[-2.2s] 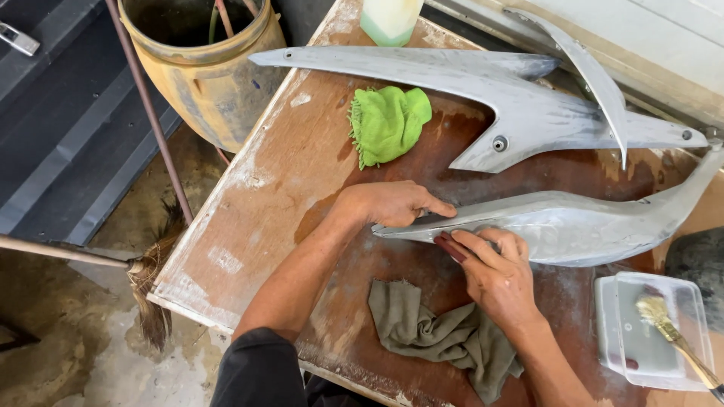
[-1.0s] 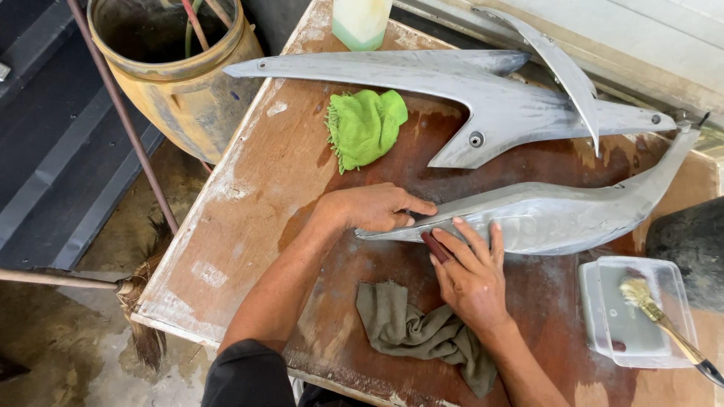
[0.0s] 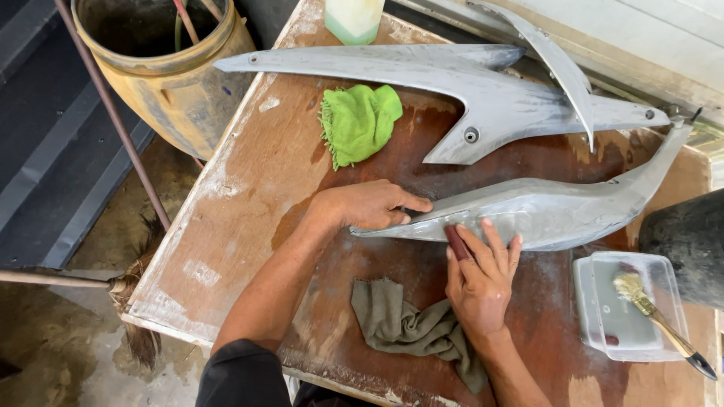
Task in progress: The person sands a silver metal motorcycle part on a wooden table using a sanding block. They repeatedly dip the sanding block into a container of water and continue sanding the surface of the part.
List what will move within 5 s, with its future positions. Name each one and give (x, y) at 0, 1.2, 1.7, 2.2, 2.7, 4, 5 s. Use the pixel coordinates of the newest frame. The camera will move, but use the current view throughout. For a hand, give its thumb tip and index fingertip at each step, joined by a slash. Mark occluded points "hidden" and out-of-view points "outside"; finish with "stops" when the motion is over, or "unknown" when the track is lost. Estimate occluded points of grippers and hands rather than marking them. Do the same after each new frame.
curved silver motorcycle side panel: (554, 211) (560, 211) (569, 218) (564, 223) (566, 225) (570, 227) (564, 231)
dark red sanding block: (457, 242) (483, 239) (447, 247) (439, 247) (450, 248) (448, 250) (486, 247)
left hand: (403, 220)/(432, 211) (410, 230)/(429, 208) (421, 227)/(442, 206) (416, 229)/(442, 214) (414, 231)/(443, 215) (410, 232)/(439, 216) (443, 242)/(454, 214)
right hand: (448, 245)/(450, 242) (475, 244)/(475, 248) (443, 254)/(443, 252) (436, 254)/(439, 247) (444, 253)/(445, 252) (444, 255)/(444, 248) (482, 254)/(478, 256)

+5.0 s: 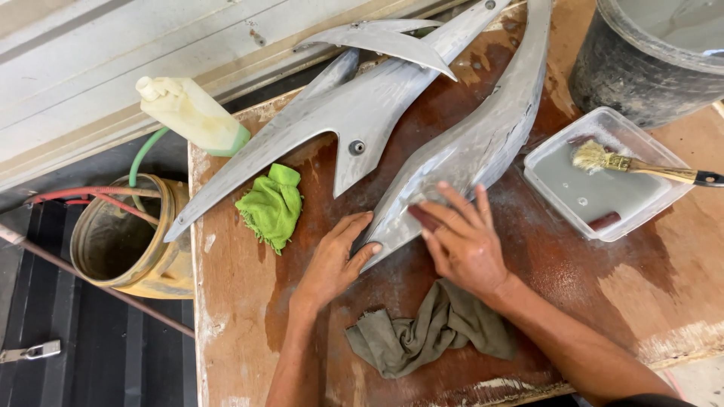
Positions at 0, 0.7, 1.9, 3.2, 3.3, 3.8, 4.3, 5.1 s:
curved silver motorcycle side panel: (471, 153) (471, 150) (472, 150) (477, 146) (476, 146) (477, 143) (476, 142) (490, 129)
dark red sanding block: (424, 217) (418, 225) (433, 201) (432, 211) (423, 226) (440, 195) (459, 177) (485, 147)
left hand: (379, 247)/(374, 216) (374, 248)/(373, 218) (374, 250)/(373, 217) (373, 250)/(373, 217) (373, 250)/(372, 217) (373, 251)/(372, 219) (374, 251)/(372, 217) (446, 243)/(445, 202)
right hand: (423, 228)/(426, 228) (419, 233)/(413, 227) (433, 211)/(442, 218) (431, 219)/(429, 220) (426, 236)/(425, 237) (436, 202)/(430, 198) (459, 187)/(464, 199) (488, 163)/(483, 169)

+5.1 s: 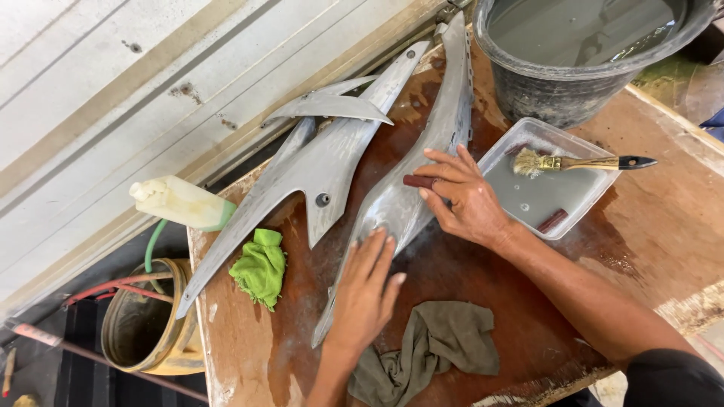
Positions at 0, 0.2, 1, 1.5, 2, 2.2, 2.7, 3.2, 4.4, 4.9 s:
curved silver motorcycle side panel: (419, 165) (423, 162) (424, 161) (420, 164) (411, 161) (400, 159) (389, 176) (371, 185) (369, 195) (366, 195)
dark red sanding block: (420, 181) (418, 184) (409, 195) (402, 203) (393, 207) (386, 211) (374, 240) (369, 255) (378, 235) (377, 254)
left hand: (402, 273)/(393, 236) (413, 272)/(398, 234) (409, 280)/(390, 242) (388, 315)/(363, 281) (367, 337)/(341, 304) (354, 336)/(328, 309) (332, 311)/(307, 290) (337, 300)/(312, 276) (341, 303)/(317, 281) (343, 304)/(319, 281)
right hand: (425, 194)/(423, 200) (424, 196)/(412, 191) (418, 206)/(405, 201) (412, 214)/(402, 211) (407, 216)/(392, 212) (400, 221)/(380, 215) (376, 249)/(380, 248) (371, 261)/(367, 259) (377, 238)/(376, 234) (376, 258)/(375, 257)

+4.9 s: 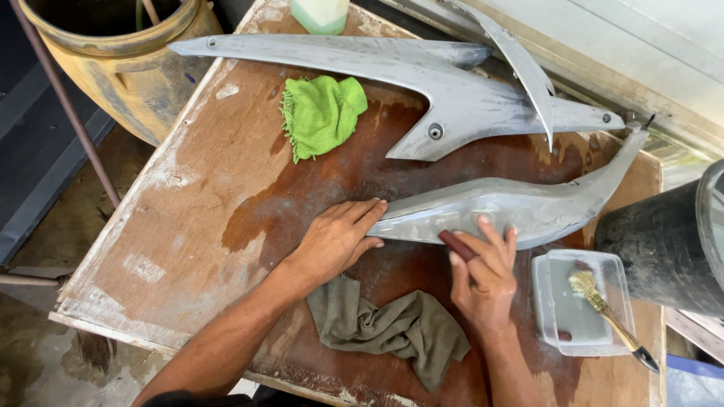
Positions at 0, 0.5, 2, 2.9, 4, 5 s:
dark red sanding block: (456, 244) (476, 228) (442, 233) (385, 241) (361, 242) (374, 237)
left hand: (382, 242)/(385, 203) (381, 241)/(384, 203) (376, 238)/(385, 202) (359, 241)/(374, 213) (334, 238)/(358, 226) (321, 231)/(349, 224)
right hand: (452, 247)/(450, 244) (473, 231)/(471, 228) (438, 240)/(436, 229) (386, 248)/(383, 240) (364, 247)/(356, 240) (377, 244)/(373, 239)

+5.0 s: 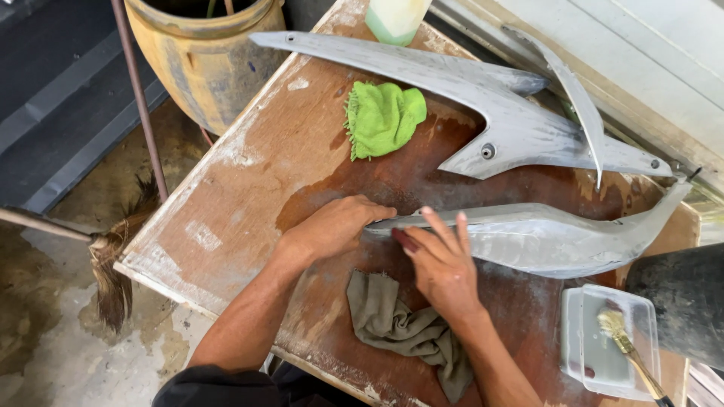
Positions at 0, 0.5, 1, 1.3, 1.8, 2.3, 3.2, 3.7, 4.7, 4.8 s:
curved silver motorcycle side panel: (557, 239) (557, 236) (559, 236) (559, 236) (560, 239) (561, 239) (561, 239) (571, 241) (569, 252) (565, 251)
dark red sanding block: (405, 240) (409, 235) (393, 235) (407, 237) (414, 237) (411, 237) (446, 231) (510, 238) (524, 259) (537, 256)
left hand: (357, 226)/(384, 223) (359, 225)/(387, 223) (364, 236)/(391, 223) (370, 237)/(387, 222) (375, 239)/(387, 224) (375, 240)/(389, 225) (394, 231)/(401, 222) (426, 232)/(438, 217) (443, 240)/(478, 222) (461, 262)/(491, 247)
right hand: (407, 246)/(403, 241) (409, 241)/(406, 234) (394, 240)/(391, 233) (408, 243)/(404, 237) (415, 243)/(411, 239) (410, 242)/(408, 237) (444, 239)/(442, 236) (500, 248)/(501, 251) (520, 271)/(503, 260) (527, 271)/(532, 254)

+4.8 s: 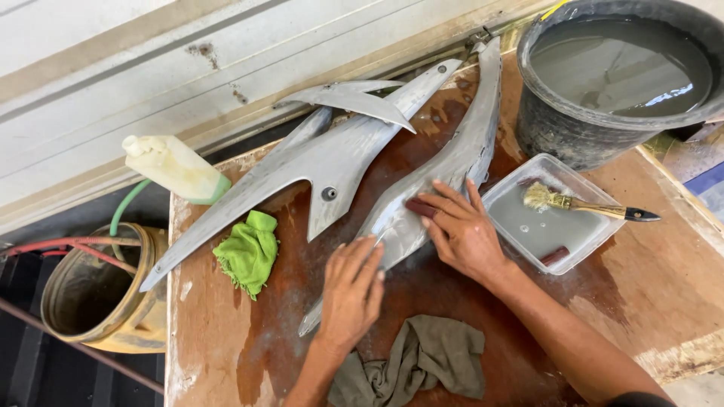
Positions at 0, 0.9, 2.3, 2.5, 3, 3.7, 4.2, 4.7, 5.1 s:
curved silver motorcycle side panel: (430, 184) (427, 187) (397, 232) (395, 231) (396, 228) (378, 242) (356, 253) stops
dark red sanding block: (421, 208) (413, 223) (407, 225) (384, 262) (392, 250) (402, 247) (531, 224) (537, 218) (541, 213)
left hand: (381, 271)/(382, 243) (381, 273)/(369, 222) (364, 300)/(358, 269) (366, 298)/(360, 270) (392, 284)/(371, 243) (386, 299)/(352, 243) (508, 249)/(495, 249) (518, 242)/(506, 249) (516, 237)/(502, 248)
right hand: (428, 223)/(417, 210) (419, 238)/(407, 221) (415, 239)/(408, 232) (393, 276)/(383, 264) (399, 265)/(389, 248) (406, 264)/(403, 264) (531, 231)/(550, 232) (538, 221)/(550, 223) (536, 206)/(554, 218)

